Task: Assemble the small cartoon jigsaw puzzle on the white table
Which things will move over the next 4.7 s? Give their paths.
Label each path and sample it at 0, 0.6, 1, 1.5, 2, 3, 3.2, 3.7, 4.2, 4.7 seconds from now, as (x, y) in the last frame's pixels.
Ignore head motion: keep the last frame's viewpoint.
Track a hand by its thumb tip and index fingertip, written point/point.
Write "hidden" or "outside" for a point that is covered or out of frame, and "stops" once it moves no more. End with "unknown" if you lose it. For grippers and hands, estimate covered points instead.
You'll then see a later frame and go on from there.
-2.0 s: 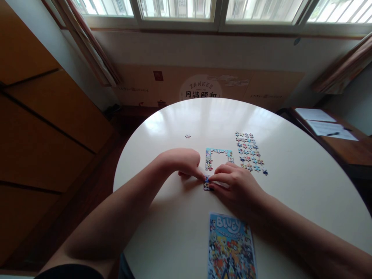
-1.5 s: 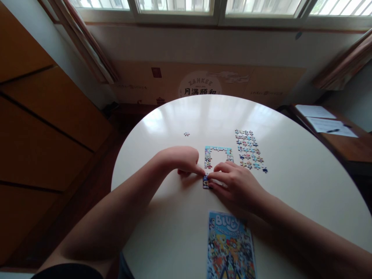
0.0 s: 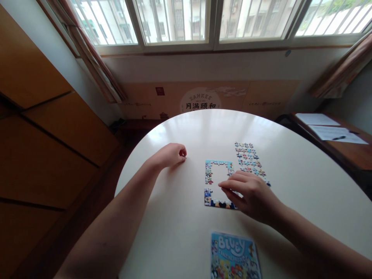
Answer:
small pale multicolored edge puzzle piece: (184, 155) (211, 177) (211, 185) (208, 187) stops
left hand: (183, 160)/(185, 158) (212, 181)/(206, 174) (211, 190)/(207, 180) (198, 185)/(192, 178) (204, 191)/(195, 182) (207, 188)/(195, 181) (208, 188)/(195, 181) (208, 188)/(195, 180) (208, 186)/(196, 181) (206, 167)/(194, 169)
right hand: (225, 189)/(220, 191) (219, 183)/(213, 180) (216, 188)/(211, 188) (216, 189)/(211, 190) (212, 190)/(209, 190) (213, 191)/(207, 189) (212, 191)/(206, 188) (216, 196)/(213, 197) stops

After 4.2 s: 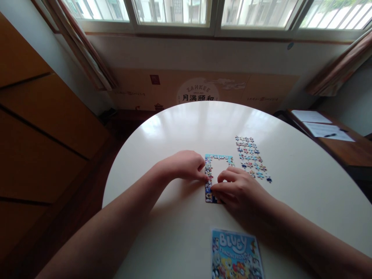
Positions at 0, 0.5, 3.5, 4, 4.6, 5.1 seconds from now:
left hand: (208, 182)/(195, 176) (207, 162)/(193, 163) (188, 131)/(188, 131) (194, 138)/(192, 135) (204, 158)/(199, 163) (200, 154)/(196, 160)

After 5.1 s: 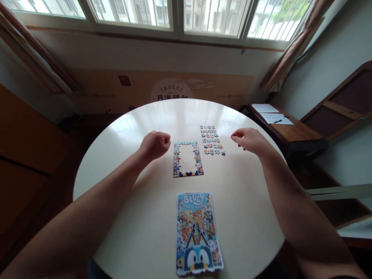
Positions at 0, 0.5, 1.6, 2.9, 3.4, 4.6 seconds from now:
dark blue and white puzzle piece: (223, 153) (223, 153) (225, 158) (190, 162) stops
left hand: (166, 143)/(161, 148) (167, 147)/(160, 147) (167, 151)/(161, 152) (188, 168)/(184, 171) (186, 166)/(184, 169) (187, 163)/(184, 166)
right hand: (231, 139)/(231, 141) (228, 151)/(227, 152) (229, 162)/(228, 161) (191, 162)/(188, 159) (193, 159)/(190, 154) (198, 159)/(196, 157)

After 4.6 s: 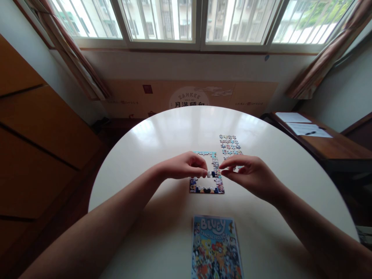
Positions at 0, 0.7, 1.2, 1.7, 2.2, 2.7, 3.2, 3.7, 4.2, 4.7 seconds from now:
dark blue and white puzzle piece: (212, 174) (212, 179) (216, 196) (216, 203) (217, 203) (223, 210) (213, 182) (213, 180) (213, 180) (212, 184)
left hand: (208, 177)/(204, 179) (209, 181)/(207, 185) (205, 180)/(201, 179) (204, 180)/(202, 178) (205, 180)/(200, 178) (203, 178)/(199, 177) (210, 181)/(211, 183) (210, 179)/(213, 182) (213, 180)/(212, 183) (206, 179)/(209, 182)
right hand: (222, 174)/(218, 171) (219, 181)/(215, 184) (221, 183)/(217, 188) (224, 203)/(216, 203) (225, 200)/(224, 207) (230, 209)/(229, 212) (220, 183)/(214, 184) (220, 185)/(215, 185) (220, 182)/(217, 187) (219, 184)/(216, 190)

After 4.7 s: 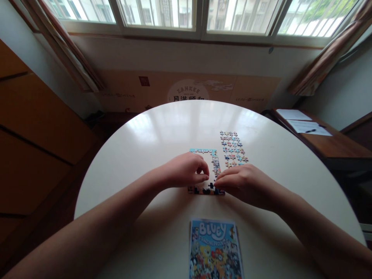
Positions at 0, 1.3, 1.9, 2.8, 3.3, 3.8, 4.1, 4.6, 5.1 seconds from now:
dark blue and white puzzle piece: (212, 185) (213, 177) (208, 178) (204, 180) (249, 158) (248, 166) stops
left hand: (205, 179)/(208, 182) (212, 179)/(211, 181) (207, 178)/(204, 181) (200, 176)/(200, 180) (192, 168)/(181, 170) (191, 161)/(180, 166) stops
right hand: (220, 185)/(216, 192) (220, 179)/(215, 179) (215, 182)/(210, 184) (209, 183)/(206, 182) (255, 160)/(252, 160) (255, 167)/(251, 168) (257, 166)/(252, 166) (255, 167)/(250, 168) (251, 153)/(247, 154)

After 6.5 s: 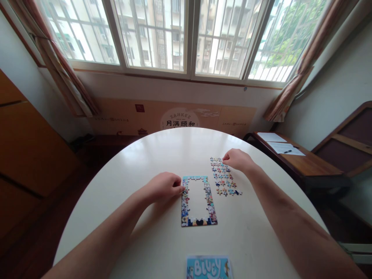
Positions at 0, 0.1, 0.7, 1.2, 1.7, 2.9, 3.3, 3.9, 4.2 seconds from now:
light multicolored inner puzzle piece: hidden hidden (224, 164) (224, 163) (224, 163) (205, 212) (201, 215) stops
left hand: (186, 188)/(175, 193) (186, 189)/(175, 193) (185, 188)/(174, 193) (185, 188)/(174, 193) (185, 189)/(175, 193) (186, 202)/(175, 202) (187, 215)/(176, 208) (189, 221)/(180, 215) (189, 223)/(179, 214)
right hand: (225, 163)/(224, 164) (224, 163)/(223, 164) (224, 166)/(223, 166) (223, 167)/(222, 164) (223, 167)/(222, 164) (209, 216)/(195, 215) (204, 217)/(195, 211) (204, 216)/(194, 213) (204, 215)/(199, 216)

